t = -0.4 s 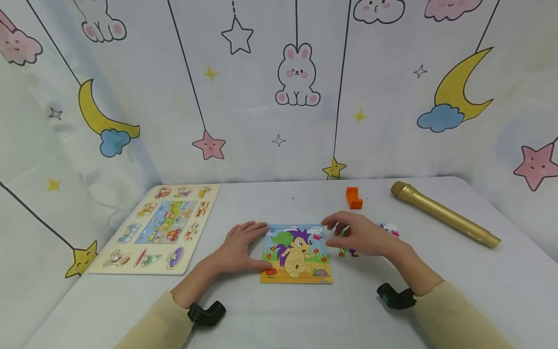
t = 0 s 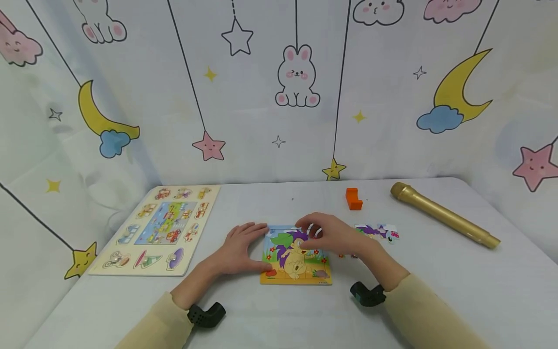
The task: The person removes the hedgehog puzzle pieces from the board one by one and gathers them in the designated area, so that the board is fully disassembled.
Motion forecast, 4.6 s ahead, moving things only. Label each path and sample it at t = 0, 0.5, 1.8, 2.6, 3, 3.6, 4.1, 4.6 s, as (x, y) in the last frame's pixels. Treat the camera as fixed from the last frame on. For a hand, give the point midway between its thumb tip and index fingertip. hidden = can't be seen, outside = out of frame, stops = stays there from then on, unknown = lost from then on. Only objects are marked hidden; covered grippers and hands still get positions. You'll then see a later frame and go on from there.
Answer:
puzzle piece with hedgehog chest: (297, 250) (297, 250) (296, 248) (301, 244) (327, 240) (367, 251) (375, 253) (373, 252)
right hand: (300, 238) (294, 246) (292, 247) (300, 233) (325, 229) (364, 238) (370, 242) (368, 242)

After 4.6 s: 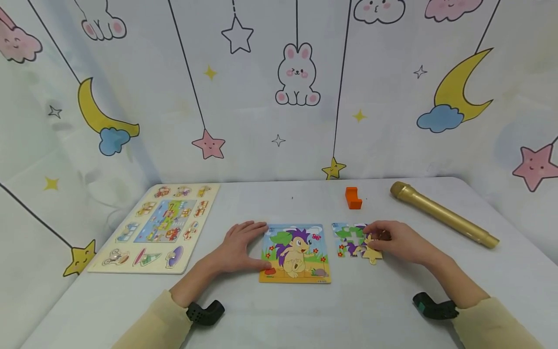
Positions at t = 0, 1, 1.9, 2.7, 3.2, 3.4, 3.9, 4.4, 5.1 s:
right hand: (367, 241) (367, 242) (366, 247) (366, 247) (367, 238) (359, 236) (321, 229) (308, 244) (307, 254)

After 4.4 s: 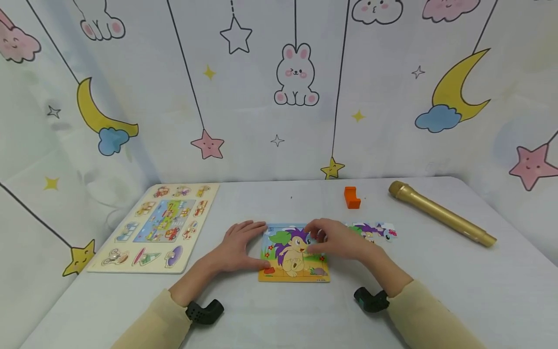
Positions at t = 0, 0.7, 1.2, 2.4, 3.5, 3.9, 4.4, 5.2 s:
puzzle piece with hedgehog snout and flower: (315, 248) (314, 248) (313, 246) (316, 236) (376, 240) (389, 244) stops
right hand: (307, 243) (306, 253) (307, 248) (316, 233) (373, 237) (388, 242) (389, 246) (389, 247)

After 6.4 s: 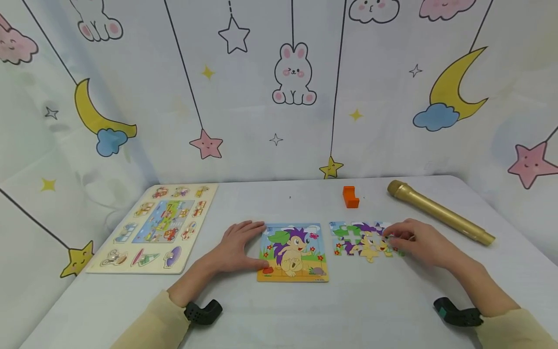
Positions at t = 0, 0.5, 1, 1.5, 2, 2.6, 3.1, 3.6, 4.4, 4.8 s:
corner puzzle piece with red apples: (271, 269) (271, 269) (271, 269) (271, 269) (271, 269) (270, 268) (270, 266) (270, 265) (286, 248) (315, 249)
right hand: (389, 241) (355, 226) (295, 235) (279, 250) (273, 260) (270, 265) (270, 262) (271, 257) (286, 238) (312, 239)

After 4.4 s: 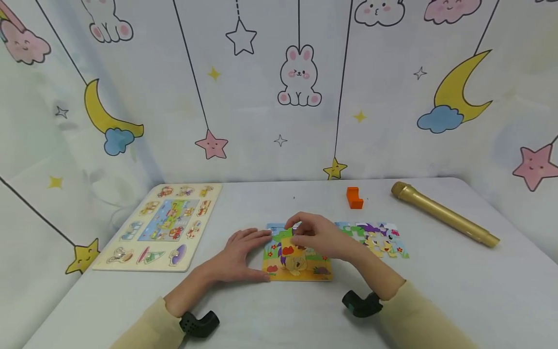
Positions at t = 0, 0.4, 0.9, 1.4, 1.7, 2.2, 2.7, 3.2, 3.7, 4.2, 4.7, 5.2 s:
corner puzzle piece with red apples: (290, 247) (319, 249) (341, 259) (352, 267) (353, 269) stops
right hand: (290, 237) (317, 239) (339, 249) (350, 257) (350, 260) (350, 260) (350, 262) (349, 265) (348, 259) (332, 251) (307, 247) (299, 258)

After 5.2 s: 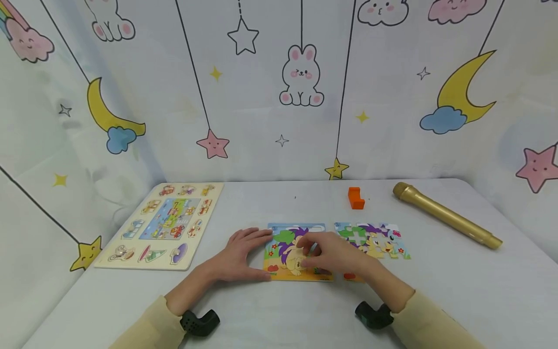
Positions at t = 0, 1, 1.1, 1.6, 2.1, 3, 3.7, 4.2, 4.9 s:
puzzle piece with hedgehog feet: (298, 269) (298, 268) (298, 268) (298, 264) (297, 262) (302, 257) (347, 260) (377, 270) (378, 270)
right hand: (300, 258) (301, 269) (301, 269) (300, 265) (300, 262) (309, 254) (354, 257) (382, 266) (383, 268)

